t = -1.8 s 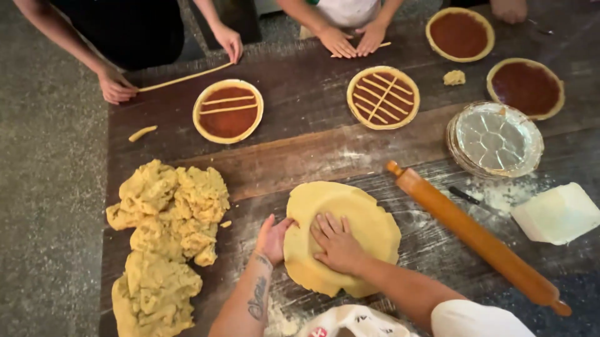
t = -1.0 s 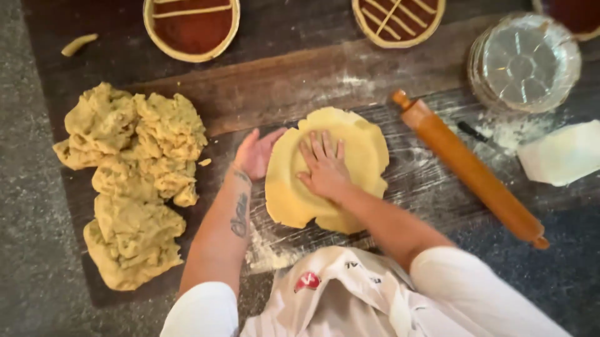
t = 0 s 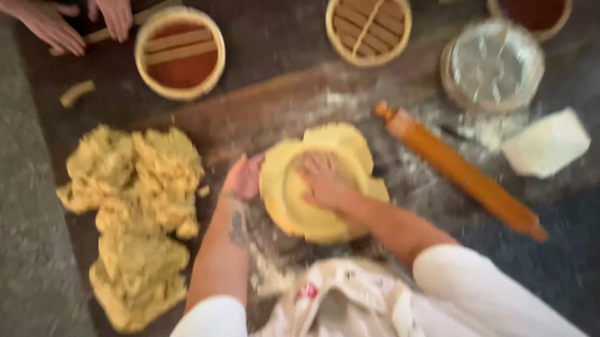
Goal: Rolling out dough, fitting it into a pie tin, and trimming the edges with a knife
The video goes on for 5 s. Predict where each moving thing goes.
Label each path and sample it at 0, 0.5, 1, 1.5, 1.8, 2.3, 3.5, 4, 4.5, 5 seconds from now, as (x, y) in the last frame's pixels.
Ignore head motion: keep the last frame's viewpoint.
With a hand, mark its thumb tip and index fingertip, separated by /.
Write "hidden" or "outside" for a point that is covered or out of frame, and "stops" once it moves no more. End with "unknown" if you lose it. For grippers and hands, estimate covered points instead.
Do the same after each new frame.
black-handled knife: (459, 135) (459, 135) (459, 135) (461, 133) (461, 132) (538, 159) (371, 228) (310, 240) (309, 245) (307, 245)
left hand: (246, 156)/(275, 152) (246, 154)/(277, 152) (245, 155)/(275, 152) (248, 186)/(260, 182) (257, 217)/(261, 207) (264, 209)/(268, 208) (290, 216)/(286, 215) (285, 223)/(286, 220) (300, 223)/(299, 219) (299, 227)/(297, 222)
right hand: (300, 200)/(295, 169) (301, 206)/(282, 182) (303, 208)/(294, 173) (428, 145)/(426, 139) (472, 138)/(465, 135) (508, 154)/(508, 150) (372, 223)/(375, 223) (313, 238)/(311, 234) (310, 241)/(309, 239) (305, 244)/(306, 240)

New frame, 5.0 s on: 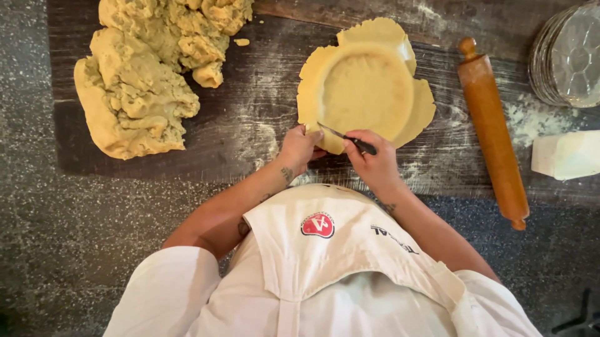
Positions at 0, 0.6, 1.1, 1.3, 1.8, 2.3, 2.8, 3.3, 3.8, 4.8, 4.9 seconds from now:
black-handled knife: (349, 139) (347, 142) (359, 148) (367, 151) (376, 152) (389, 159) (387, 155) (385, 155) (393, 155) (399, 155) (400, 157)
left hand: (321, 131)/(317, 127) (316, 132)/(311, 127) (314, 132)/(309, 128) (315, 134)/(310, 131) (389, 123)/(395, 93) (388, 133)/(396, 97) (374, 146)/(384, 108) (363, 150)/(374, 114) stops
right hand: (342, 141)/(346, 136) (344, 147)/(343, 140) (357, 155)/(355, 147) (364, 158)/(362, 150) (367, 152)/(363, 151) (379, 161)/(375, 158) (376, 161)/(375, 153) (375, 159)/(373, 152) (382, 161)/(380, 154) (389, 159)/(388, 153) (388, 160)/(388, 154)

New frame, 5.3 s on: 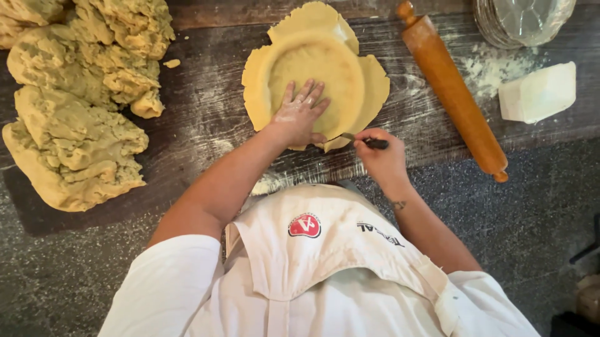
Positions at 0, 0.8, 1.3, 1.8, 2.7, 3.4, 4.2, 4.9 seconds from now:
black-handled knife: (366, 140) (375, 128) (380, 119) (385, 111) (386, 98) (386, 83) (386, 66) (366, 48)
left hand: (325, 141)/(328, 100) (325, 141)/(328, 100) (325, 141)/(328, 100) (326, 143)/(329, 102) (326, 141)/(329, 101) (341, 97)/(323, 61) stops
right hand: (356, 144)/(355, 137) (365, 133)/(364, 126) (373, 122)/(370, 118) (378, 116)/(374, 112) (377, 101)/(375, 101) (380, 89)/(377, 89) (373, 69)/(371, 72) (360, 53)/(356, 57)

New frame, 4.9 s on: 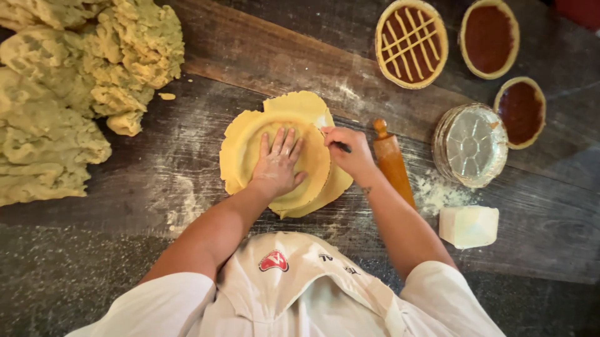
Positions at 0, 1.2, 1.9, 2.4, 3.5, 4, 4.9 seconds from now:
dough-lined pie tin: (282, 160) (274, 156) (273, 155) (271, 160) (272, 156) (270, 153) (275, 158)
black-handled knife: (336, 142) (325, 139) (319, 127) (316, 127) (297, 110) (280, 105) (272, 114)
left hand: (307, 176)/(301, 141) (294, 176)/(292, 135) (295, 161)/(290, 124) (294, 170)/(289, 132) (292, 169)/(289, 133) (290, 169)/(286, 134) (253, 151)/(247, 145)
right hand: (330, 144)/(325, 147) (319, 146)/(314, 147) (313, 133)/(307, 132) (309, 126)/(309, 120) (286, 110)/(282, 108) (268, 109)/(264, 106) (260, 113)/(261, 112)

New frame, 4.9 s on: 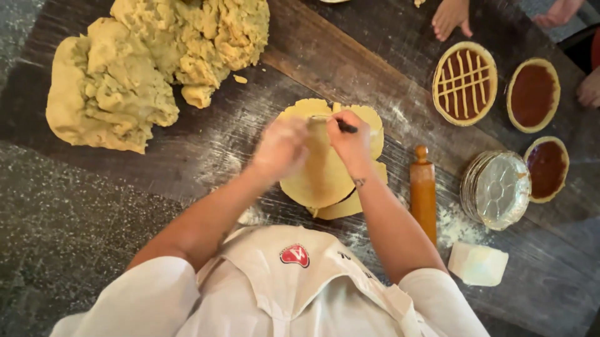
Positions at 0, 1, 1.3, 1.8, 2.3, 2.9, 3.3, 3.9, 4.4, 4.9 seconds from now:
dough-lined pie tin: (321, 161) (321, 161) (321, 161) (321, 161) (321, 161) (321, 161) (321, 161) (321, 161) (314, 164) (306, 162)
black-handled knife: (337, 122) (321, 130) (312, 139) (312, 137) (304, 153) (344, 170) (303, 181) (243, 182) stops
left hand: (310, 151)/(306, 144) (283, 133)/(292, 119) (283, 132)/(292, 119) (284, 131)/(292, 119) (282, 132)/(290, 120) (277, 129)/(280, 112) (270, 151)/(273, 153) (257, 136)/(260, 134) (281, 135)/(279, 134) (279, 138)/(280, 133)
right hand: (328, 118)/(328, 117) (304, 130)/(302, 128) (300, 135)/(298, 131) (297, 139)/(295, 137) (289, 151)/(287, 149) (340, 178)/(343, 170) (291, 190)/(298, 181) (329, 178)/(332, 167) (353, 174)/(352, 177) (362, 161)/(333, 160)

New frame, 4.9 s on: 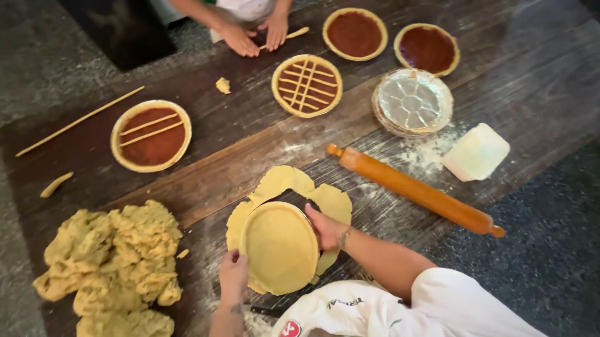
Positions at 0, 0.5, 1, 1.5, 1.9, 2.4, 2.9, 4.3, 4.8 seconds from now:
dough-lined pie tin: (278, 248) (278, 250) (286, 252) (315, 239) (450, 177) (567, 143) (476, 90) hidden hidden
ring of dough trimmings: (333, 203) (333, 203) (333, 203) (333, 203) (333, 203) (333, 203) (333, 203) (282, 251) (288, 244)
left hand: (244, 258)/(244, 252) (234, 254)/(235, 251) (234, 255)/(242, 255) (250, 257)/(263, 253) (263, 256)/(267, 254) (287, 273)/(286, 280) (302, 278)/(303, 287) (253, 315)/(252, 311) (254, 323)/(254, 320)
right hand: (306, 205)/(289, 227) (314, 205)/(283, 229) (353, 208)/(318, 209) (433, 245)/(399, 222) (530, 237)/(502, 203) outside/(576, 129) (515, 123)/(511, 122) (294, 253)/(291, 238) (303, 272)/(299, 264)

